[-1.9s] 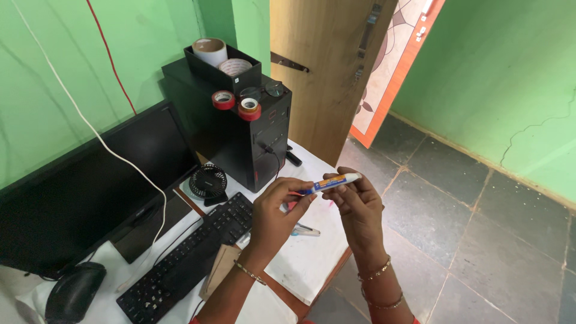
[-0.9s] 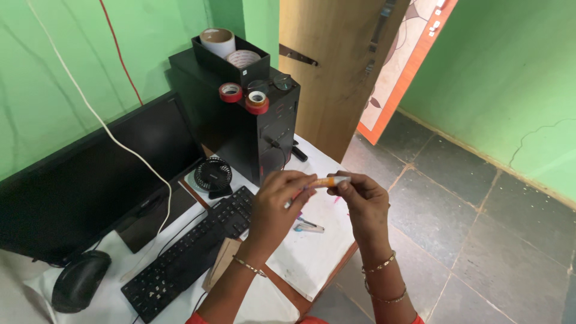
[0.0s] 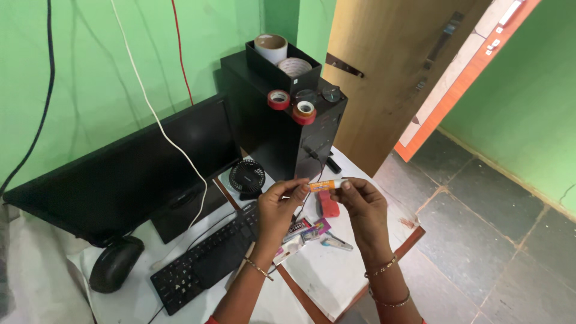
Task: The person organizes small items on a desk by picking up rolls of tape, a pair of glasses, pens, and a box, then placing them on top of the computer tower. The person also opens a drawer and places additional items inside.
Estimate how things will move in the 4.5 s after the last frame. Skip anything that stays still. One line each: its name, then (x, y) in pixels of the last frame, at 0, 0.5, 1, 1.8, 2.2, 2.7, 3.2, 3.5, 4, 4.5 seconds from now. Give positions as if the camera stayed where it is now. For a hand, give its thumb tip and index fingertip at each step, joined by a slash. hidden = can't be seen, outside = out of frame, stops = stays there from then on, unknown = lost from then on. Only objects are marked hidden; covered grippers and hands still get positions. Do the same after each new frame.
orange and white glue pen: (322, 185) (314, 161) (325, 51) (305, 67) stops
metal stapler with blue tip: (337, 242) (337, 242) (337, 242) (337, 242) (337, 242) (337, 242) (333, 241) (346, 231) (359, 214) (379, 220)
left hand: (307, 189)/(307, 182) (299, 164)/(300, 159) (293, 138)/(287, 121) (293, 150)/(289, 129) (294, 188)/(289, 167) (294, 226)/(293, 208) (310, 240)/(310, 222) (321, 240)/(321, 220) (370, 231)/(357, 195) (371, 221)/(365, 202)
right hand: (347, 185)/(342, 183) (329, 160)/(327, 160) (337, 54)/(338, 54) (343, 62)/(342, 64) (340, 139)/(337, 139) (339, 209)/(339, 208) (341, 250)/(343, 246) (348, 241)/(350, 242) (362, 232)/(359, 231) (381, 233)/(386, 214)

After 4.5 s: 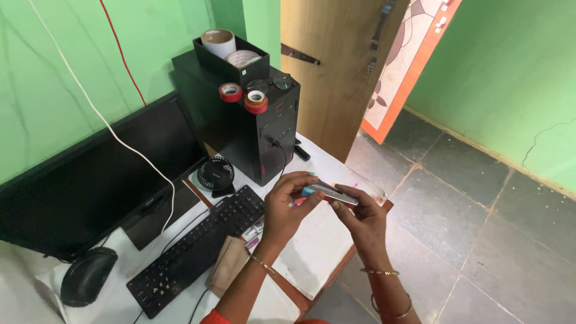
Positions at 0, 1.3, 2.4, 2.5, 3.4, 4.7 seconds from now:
metal stapler with blue tip: (329, 192) (311, 178) (291, 94) (291, 95) (303, 191) (302, 194)
left hand: (321, 194)/(315, 177) (273, 175)/(289, 168) (241, 159)/(242, 148) (239, 159)/(242, 149) (268, 180)/(267, 172) (253, 240)/(247, 224)
right hand: (333, 204)/(337, 186) (333, 175)/(323, 190) (299, 106)/(306, 94) (298, 106)/(304, 93) (306, 194)/(310, 191) (293, 225)/(292, 207)

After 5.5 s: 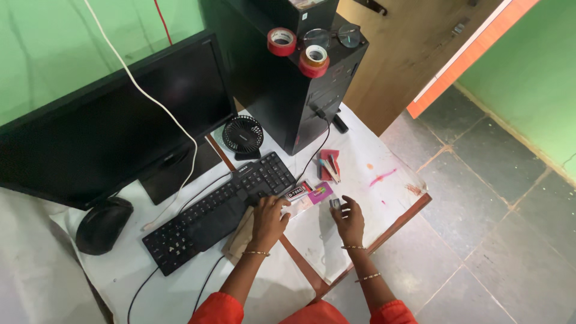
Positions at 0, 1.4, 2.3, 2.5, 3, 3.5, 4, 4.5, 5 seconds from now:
orange and white glue pen: (322, 1) (322, 1) (322, 1) (322, 1) (322, 1) (322, 1) (322, 1) outside outside
purple and silver pencil box: (303, 202) (282, 197) (326, 169) (338, 166) (342, 157) (360, 97) (394, 60) (390, 58) (366, 14)
left hand: (289, 215)/(288, 205) (259, 179)/(243, 164) (272, 159)/(268, 143) (285, 160)/(279, 140) (284, 155)/(275, 131) (290, 102)/(273, 72) (322, 20)/outside outside outside
right hand: (331, 209)/(343, 197) (319, 206)/(320, 191) (392, 178)/(383, 166) (405, 175)/(390, 165) (396, 169)/(405, 145) (414, 122)/(421, 106) (419, 106)/(425, 99) (418, 101)/(422, 96) (412, 50)/(419, 37)

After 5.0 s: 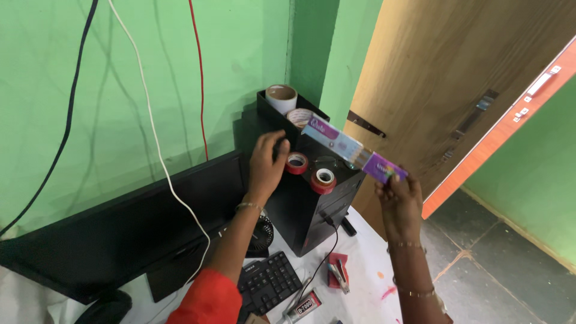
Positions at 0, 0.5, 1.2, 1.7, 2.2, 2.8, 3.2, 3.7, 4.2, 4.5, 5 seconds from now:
purple and silver pencil box: (353, 151) (331, 144) (321, 146) (318, 156) (311, 158) stops
red tape roll: (296, 163) (274, 162) (274, 155) (274, 163) (293, 169) (297, 171) (300, 173) (322, 180) (315, 184) stops
small yellow tape roll: (325, 176) (325, 176) (325, 176) (325, 176) (325, 176) (320, 182) (333, 176) (374, 188) (363, 226) (359, 262) (357, 282)
left hand: (287, 142)/(282, 132) (277, 169)/(269, 167) (273, 165)/(273, 158) (274, 173)/(272, 165) (295, 180)/(287, 175) (291, 182)/(292, 179) (293, 185)/(294, 182) (330, 200)/(311, 166) (344, 239)/(336, 210) (342, 256)/(360, 252) (352, 288)/(357, 265)
right hand: (396, 179)/(400, 168) (372, 141)/(371, 131) (356, 129)/(351, 129) (352, 142)/(353, 138) (362, 144)/(359, 138) (309, 200)/(319, 179) (334, 179)/(334, 173) (388, 188)/(373, 188) (377, 232)/(369, 228) (356, 282)/(372, 259) (358, 308)/(362, 300)

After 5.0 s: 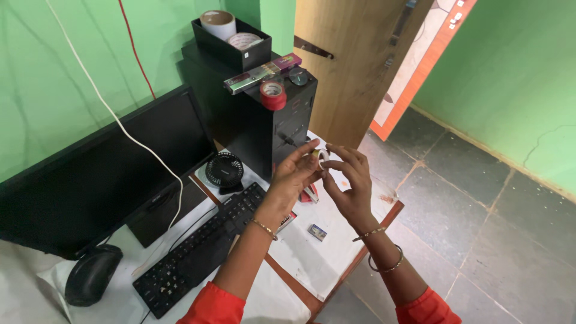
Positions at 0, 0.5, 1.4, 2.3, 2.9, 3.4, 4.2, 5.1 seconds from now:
small yellow tape roll: (320, 158) (316, 179) (350, 203) (475, 299) (411, 320) outside hidden hidden
wooden drawer: hidden hidden hidden hidden (380, 297) (360, 297) (337, 297) (336, 301)
left hand: (315, 158)/(319, 143) (312, 181)/(316, 169) (347, 225)/(349, 204) (440, 292)/(434, 282) outside/(317, 303) outside/(320, 316) outside/(319, 309) outside/(317, 310)
right hand: (322, 173)/(324, 164) (312, 196)/(317, 189) (351, 213)/(348, 206) (477, 312)/(467, 303) (421, 314)/(409, 317) (357, 317)/(345, 319) (328, 302)/(327, 301) (322, 304)/(327, 299)

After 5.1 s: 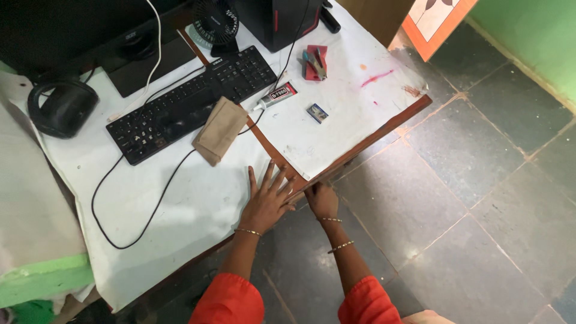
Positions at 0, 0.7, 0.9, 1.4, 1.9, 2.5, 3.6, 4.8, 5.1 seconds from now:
small yellow tape roll: hidden (301, 224) (292, 219) (297, 222) (316, 248) hidden (353, 215) hidden hidden
wooden drawer: (320, 184) (312, 191) (310, 192) (311, 194) (314, 203) (316, 212) (322, 224) stops
right hand: (306, 185)/(312, 184) (296, 200)/(300, 196) (295, 196)/(295, 194) (294, 199)/(297, 203) (309, 221)/(317, 221) (309, 234)/(321, 224) (369, 223)/(359, 206) (300, 232)/(293, 217) (303, 229)/(295, 217)

